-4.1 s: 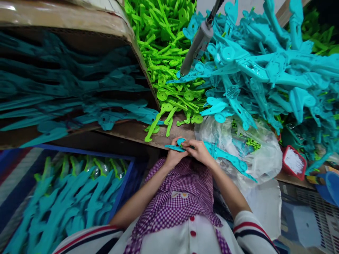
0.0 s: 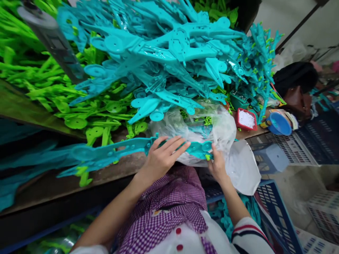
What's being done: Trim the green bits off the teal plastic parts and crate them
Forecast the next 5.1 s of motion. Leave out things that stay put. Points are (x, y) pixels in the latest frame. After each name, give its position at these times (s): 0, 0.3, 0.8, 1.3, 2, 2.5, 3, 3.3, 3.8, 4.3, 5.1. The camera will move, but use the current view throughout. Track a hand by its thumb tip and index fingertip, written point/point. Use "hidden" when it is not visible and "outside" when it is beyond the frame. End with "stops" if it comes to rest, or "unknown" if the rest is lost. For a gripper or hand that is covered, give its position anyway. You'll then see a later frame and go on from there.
teal plastic bow-shaped part: (151, 145) (305, 45) hidden hidden hidden hidden hidden hidden hidden hidden hidden
teal plastic bow-shaped part: (179, 46) (179, 46) (179, 46) (179, 46) (181, 42) (164, 146) (184, 143) (184, 143) (178, 146) (175, 151) (176, 150)
left hand: (181, 153)/(192, 146) (192, 168)/(203, 163) (168, 170)/(171, 161) (174, 168)/(179, 161) (153, 181)/(158, 172) (130, 155)/(119, 129) (145, 158)/(141, 153) (144, 158)/(142, 151) (145, 162)/(139, 147) (140, 164)/(135, 153) (139, 162)/(136, 153)
right hand: (208, 157)/(212, 143) (266, 116)/(264, 119) (271, 51)/(271, 48) (255, 55)/(253, 51) (181, 52)/(178, 38) (205, 151)/(193, 145) (190, 124)/(190, 124) (195, 118)/(197, 119) (151, 136)/(153, 135) (136, 157)/(134, 157) (135, 166)/(136, 164)

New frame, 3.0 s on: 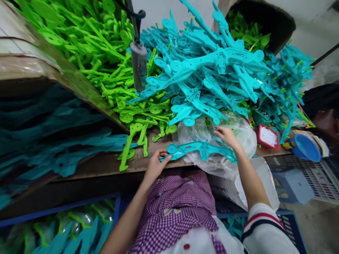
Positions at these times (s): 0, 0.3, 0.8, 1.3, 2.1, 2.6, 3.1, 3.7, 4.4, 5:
teal plastic bow-shaped part: (204, 149) (204, 149) (199, 151) (196, 155) (197, 154) (196, 155) (191, 154) (179, 153) (181, 151) (181, 151)
left hand: (170, 156)/(167, 151) (170, 156)/(167, 149) (170, 160)/(166, 145) (165, 161)/(162, 150) (164, 159)/(162, 150) (164, 160)/(161, 150) (195, 165)/(200, 155) (188, 156)/(187, 146) (198, 155)/(199, 149) (197, 155)/(199, 149)
right hand: (214, 132)/(212, 132) (216, 127)/(219, 128) (185, 138)/(184, 137) (164, 154)/(162, 153) (162, 161)/(162, 160) (163, 164)/(161, 157) (202, 156)/(200, 154) (224, 134)/(225, 136) (220, 160)/(218, 161) (216, 162)/(216, 163)

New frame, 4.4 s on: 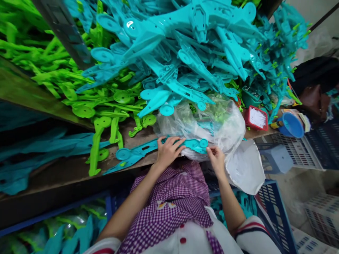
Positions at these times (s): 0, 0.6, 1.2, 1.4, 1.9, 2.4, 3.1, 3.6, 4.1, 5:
teal plastic bow-shaped part: (165, 144) (166, 144) (166, 143) (166, 143) (166, 144) (167, 143) (167, 143) (168, 143) (158, 150) outside
left hand: (184, 147)/(186, 139) (184, 146)/(186, 139) (185, 146)/(186, 139) (185, 146)/(186, 139) (185, 146)/(186, 139) (185, 145)/(186, 138) (185, 146)/(186, 139) (185, 146)/(186, 139) (182, 152)/(184, 144) (167, 171)/(170, 161)
right hand: (209, 149)/(208, 149) (205, 151)/(205, 151) (204, 152)/(204, 153) (206, 154)/(206, 151) (205, 151)/(203, 150) (208, 150)/(207, 147) (206, 150)/(203, 149) (204, 151)/(201, 149) (209, 157)/(210, 144) (320, 25)/(309, 23)

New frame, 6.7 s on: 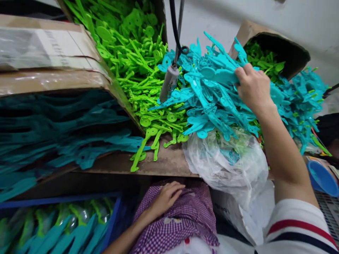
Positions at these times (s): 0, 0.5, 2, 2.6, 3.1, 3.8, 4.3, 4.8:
teal plastic bow-shaped part: (230, 76) (205, 172) (208, 170) (200, 172) (204, 169) (205, 169) (205, 168) (199, 168)
left hand: (181, 191)/(186, 188) (170, 171)/(176, 175) (176, 170)/(160, 157) (177, 169)/(172, 156) (176, 170)/(168, 154) (175, 169)/(169, 154) (199, 182)/(198, 162) (212, 178)/(219, 170)
right hand: (237, 77)/(236, 76) (193, 178)/(185, 169) (221, 139)/(222, 138) (187, 147)/(186, 147) (175, 157)/(174, 156) (171, 163)/(168, 160) (217, 149)/(214, 144) (222, 161)/(220, 158)

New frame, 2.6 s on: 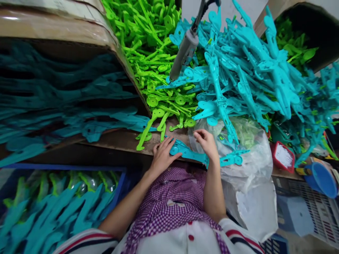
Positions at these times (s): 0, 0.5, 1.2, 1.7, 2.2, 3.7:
left hand: (181, 153)/(177, 139) (180, 153)/(174, 137) (180, 152)/(174, 137) (202, 167)/(204, 148) (215, 166)/(223, 159) (215, 165)/(221, 159)
right hand: (194, 132)/(193, 132) (180, 141)/(179, 140) (176, 146)/(173, 143) (224, 139)/(221, 133) (229, 151)/(226, 147) (238, 157)/(237, 153)

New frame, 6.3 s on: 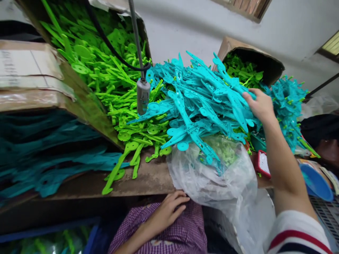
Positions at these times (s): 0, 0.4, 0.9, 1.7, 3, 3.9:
teal plastic bow-shaped part: (237, 92) (224, 88) (177, 148) (187, 189) stops
left hand: (184, 208)/(191, 201) (167, 221)/(176, 213) (108, 166)/(140, 145) (154, 176)/(144, 166) (176, 196)/(180, 191) (176, 196)/(179, 194)
right hand: (249, 95)/(252, 90) (234, 98)/(241, 92) (210, 200)/(203, 196) (203, 162)/(203, 159) (156, 172)/(156, 169) (154, 168)/(156, 169)

